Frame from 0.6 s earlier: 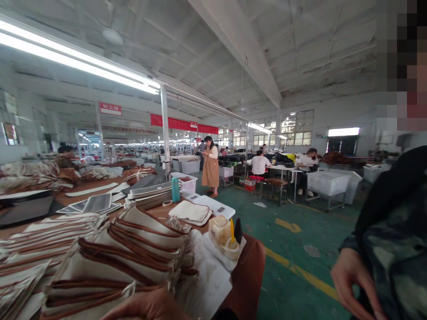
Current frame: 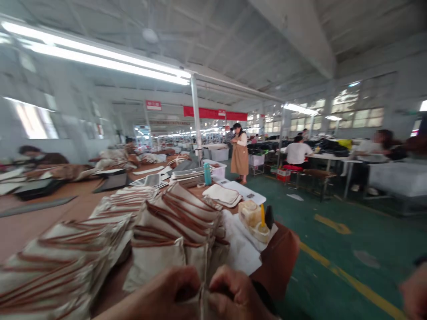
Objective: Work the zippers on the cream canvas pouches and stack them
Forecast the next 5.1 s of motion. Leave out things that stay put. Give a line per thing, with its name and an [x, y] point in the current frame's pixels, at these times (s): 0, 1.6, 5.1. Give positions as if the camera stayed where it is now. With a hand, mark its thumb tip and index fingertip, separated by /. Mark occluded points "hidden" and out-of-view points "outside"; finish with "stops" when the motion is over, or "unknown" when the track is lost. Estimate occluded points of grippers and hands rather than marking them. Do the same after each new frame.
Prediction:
cream canvas pouch with brown trim: [204, 308] outside [240, 284]
left hand: outside/[187, 316] outside unknown
right hand: [204, 305]/[209, 307] [210, 313]/[208, 318] outside

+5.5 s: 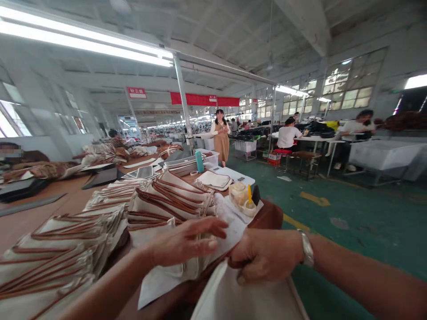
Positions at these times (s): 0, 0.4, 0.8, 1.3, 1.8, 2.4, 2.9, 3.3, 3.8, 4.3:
cream canvas pouch with brown trim: [246, 296] [247, 297] [229, 285] [239, 304] [247, 307] [246, 310] [242, 316] outside outside [239, 317]
left hand: [216, 250]/[224, 235] [244, 297]/[240, 271] [203, 277]/[204, 267] [215, 274]/[218, 273] [213, 273]/[216, 275] [209, 269]/[209, 282] [213, 278]/[212, 287] [211, 287]/[213, 295] [214, 282]/[209, 296] [206, 275]/[207, 294]
right hand: [249, 286]/[259, 278] [230, 272]/[249, 266] [237, 260]/[238, 260] [224, 273]/[227, 274] [219, 264]/[225, 272] [218, 271]/[223, 273] [214, 274]/[220, 278] [222, 288]/[218, 300] [222, 262]/[222, 276] [219, 274]/[231, 286]

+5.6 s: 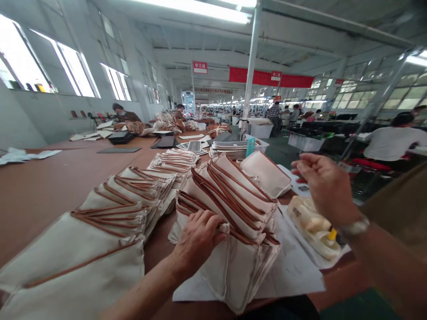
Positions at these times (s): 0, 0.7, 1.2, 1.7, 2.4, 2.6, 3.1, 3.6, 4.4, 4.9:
cream canvas pouch with brown trim: [208, 255] [195, 273] hidden hidden outside outside outside outside hidden hidden
left hand: [225, 235]/[223, 226] [198, 240]/[193, 240] unknown

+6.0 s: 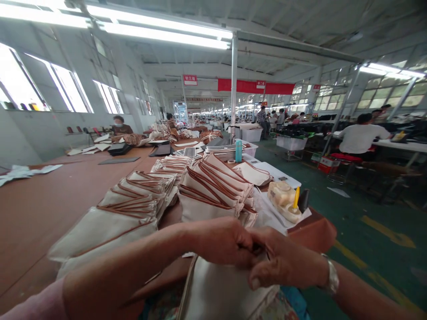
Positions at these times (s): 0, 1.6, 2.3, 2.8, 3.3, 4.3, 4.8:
cream canvas pouch with brown trim: [225, 290] [230, 295] [248, 276] [247, 279] [244, 277] [255, 283] [251, 280]
left hand: [262, 269]/[234, 268] [254, 304]/[248, 281] [245, 253]/[243, 262] [245, 258]/[244, 264] [246, 242]/[245, 266] [247, 270]/[235, 269] [247, 234]/[247, 281]
right hand: [260, 284]/[256, 265] [250, 268]/[253, 277] [248, 257]/[254, 262] [248, 258]/[254, 265] [258, 265]/[253, 269] [266, 253]/[272, 283] [265, 270]/[278, 291]

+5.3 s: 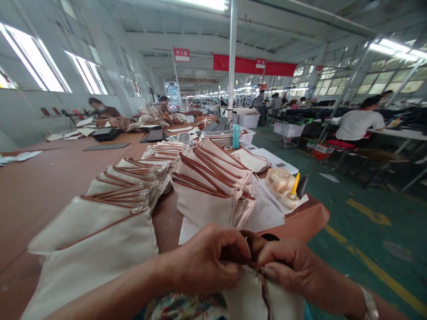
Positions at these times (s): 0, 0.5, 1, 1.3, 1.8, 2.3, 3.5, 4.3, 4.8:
cream canvas pouch with brown trim: [259, 292] [260, 293] [260, 299] [254, 299] [258, 299] [259, 299] [251, 159] stops
cream canvas pouch with brown trim: [204, 206] [204, 206] [204, 206] [204, 206] [204, 206] [204, 206] [203, 207] [189, 266] [216, 276]
left hand: [232, 280]/[249, 271] [238, 277]/[237, 283] [232, 290]/[232, 299] [240, 261]/[244, 268] [268, 277]/[243, 282] [271, 284]/[250, 288] [221, 213]/[216, 209] [206, 259]/[197, 259] [228, 270]/[229, 253]
right hand: [262, 269]/[261, 283] [263, 278]/[250, 280] [261, 284]/[252, 292] [269, 274]/[259, 283] [269, 276]/[264, 283] [271, 279]/[275, 291] [244, 162]/[242, 162] [200, 185]/[193, 190] [234, 240]/[234, 247]

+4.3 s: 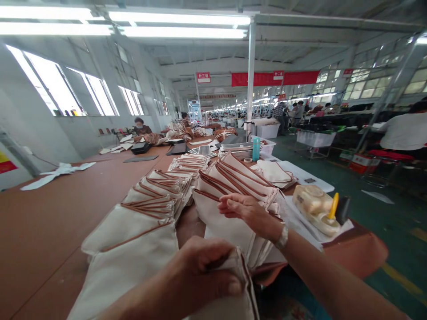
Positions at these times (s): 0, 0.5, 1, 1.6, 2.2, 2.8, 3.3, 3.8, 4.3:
cream canvas pouch with brown trim: [223, 293] [252, 312] [266, 319] [267, 319] outside outside outside outside outside
left hand: [245, 291]/[231, 287] [267, 308]/[264, 285] [272, 294]/[269, 292] [263, 289]/[265, 296] [289, 304]/[275, 310] [279, 274]/[282, 294] [264, 296]/[267, 303] [264, 297]/[269, 305] [300, 316]/[268, 316]
right hand: [227, 202]/[219, 206] [269, 271]/[268, 277] [275, 270]/[276, 289] [273, 282]/[271, 283] [301, 289]/[288, 292] [301, 304]/outside [297, 302]/[280, 314] [295, 303]/[292, 314] [301, 314]/outside

